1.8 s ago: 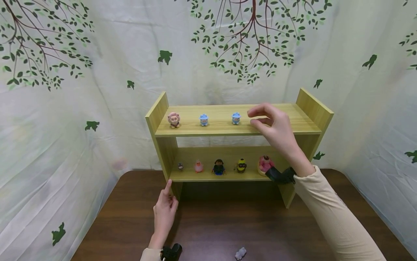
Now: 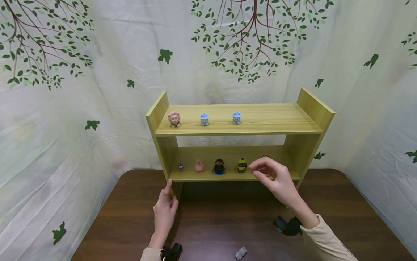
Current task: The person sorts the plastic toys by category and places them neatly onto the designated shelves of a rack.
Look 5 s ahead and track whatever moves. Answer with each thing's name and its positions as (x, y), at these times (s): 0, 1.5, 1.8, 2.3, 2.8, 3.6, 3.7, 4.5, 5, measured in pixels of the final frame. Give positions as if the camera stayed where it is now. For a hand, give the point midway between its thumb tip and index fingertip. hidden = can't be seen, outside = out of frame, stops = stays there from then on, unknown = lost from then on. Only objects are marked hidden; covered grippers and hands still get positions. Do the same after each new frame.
small gray animal figurine: (241, 253) (241, 253) (241, 253) (241, 254) (240, 253) (241, 229) (241, 227) (244, 213) (246, 204)
right hand: (246, 171) (235, 224) (234, 234) (233, 249) (234, 253) (234, 227) (235, 225) (236, 212) (239, 201)

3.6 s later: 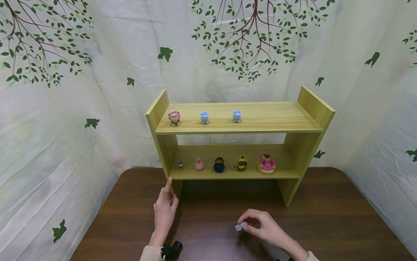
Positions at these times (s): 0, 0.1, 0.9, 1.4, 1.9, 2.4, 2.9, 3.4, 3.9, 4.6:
small gray animal figurine: (241, 227) (241, 225) (243, 211) (246, 203) (249, 196) (252, 190) (253, 184) (259, 172) (263, 160) (270, 141)
right hand: (234, 225) (235, 223) (236, 210) (239, 200) (241, 192) (245, 186) (245, 181) (251, 171) (255, 158) (264, 139)

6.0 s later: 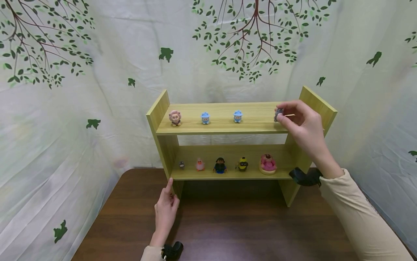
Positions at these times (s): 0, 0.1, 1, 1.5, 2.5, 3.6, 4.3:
right hand: (272, 113) (272, 112) (269, 112) (269, 113) (278, 108) (281, 146) (267, 176)

